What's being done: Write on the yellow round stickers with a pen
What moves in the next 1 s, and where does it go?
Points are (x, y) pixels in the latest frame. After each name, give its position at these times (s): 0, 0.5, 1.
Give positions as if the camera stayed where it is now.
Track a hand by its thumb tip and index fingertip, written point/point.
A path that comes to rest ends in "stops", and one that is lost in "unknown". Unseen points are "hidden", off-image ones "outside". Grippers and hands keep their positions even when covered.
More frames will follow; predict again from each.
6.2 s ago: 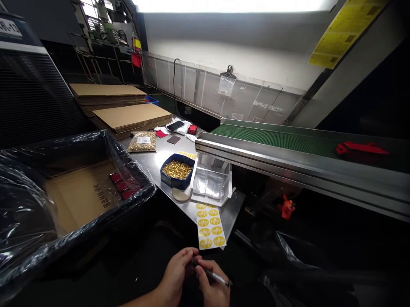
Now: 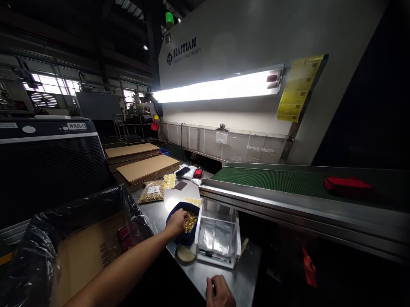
right hand: (210, 278)/(209, 288) (197, 272)/(191, 294) outside

